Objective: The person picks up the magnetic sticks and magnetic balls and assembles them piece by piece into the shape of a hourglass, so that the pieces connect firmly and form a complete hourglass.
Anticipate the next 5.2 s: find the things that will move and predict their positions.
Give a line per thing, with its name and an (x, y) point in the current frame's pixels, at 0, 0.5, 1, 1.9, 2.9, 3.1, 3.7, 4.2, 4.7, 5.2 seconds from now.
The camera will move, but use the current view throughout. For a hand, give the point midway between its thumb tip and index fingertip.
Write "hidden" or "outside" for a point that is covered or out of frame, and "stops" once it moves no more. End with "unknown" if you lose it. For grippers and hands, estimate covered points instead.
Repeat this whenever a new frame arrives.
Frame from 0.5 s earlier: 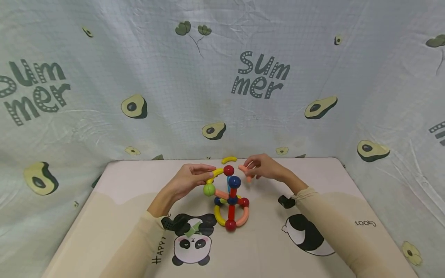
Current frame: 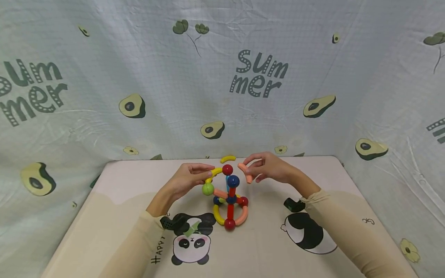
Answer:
pink curved magnetic stick: (246, 171) (244, 172) (242, 172) (239, 172) (237, 172) (237, 173) (240, 172) (241, 172) stops
right hand: (240, 169) (238, 170) (236, 169) (235, 167) (232, 167) (232, 168) (237, 169) (240, 171) stops

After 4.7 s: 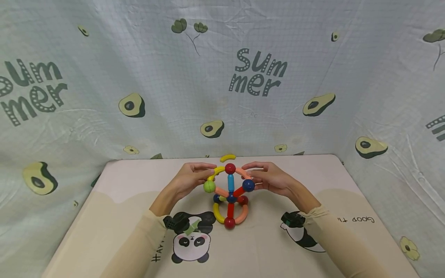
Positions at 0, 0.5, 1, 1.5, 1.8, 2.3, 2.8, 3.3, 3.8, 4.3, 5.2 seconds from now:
left hand: (213, 170) (213, 169) (212, 169) (211, 168) (208, 164) (210, 159) (217, 160) (220, 159) (219, 161) (210, 171) (212, 173)

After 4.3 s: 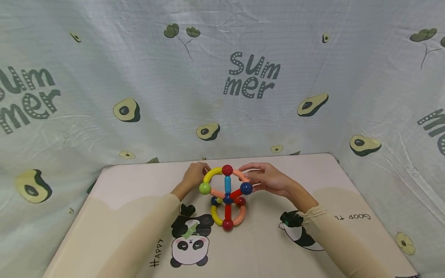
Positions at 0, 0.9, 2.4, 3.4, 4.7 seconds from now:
yellow curved magnetic stick: hidden hidden (187, 183) (210, 217) (214, 205)
left hand: (207, 175) (209, 177) (185, 181) (208, 208) (210, 201)

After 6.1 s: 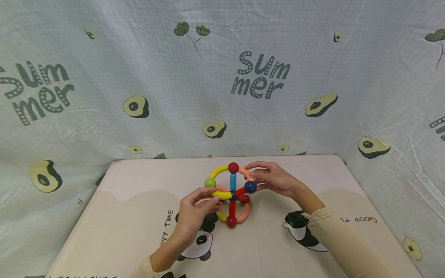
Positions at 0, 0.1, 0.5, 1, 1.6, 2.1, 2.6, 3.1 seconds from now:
yellow curved magnetic stick: (222, 195) (222, 195) (223, 198) (226, 196) (229, 198) stops

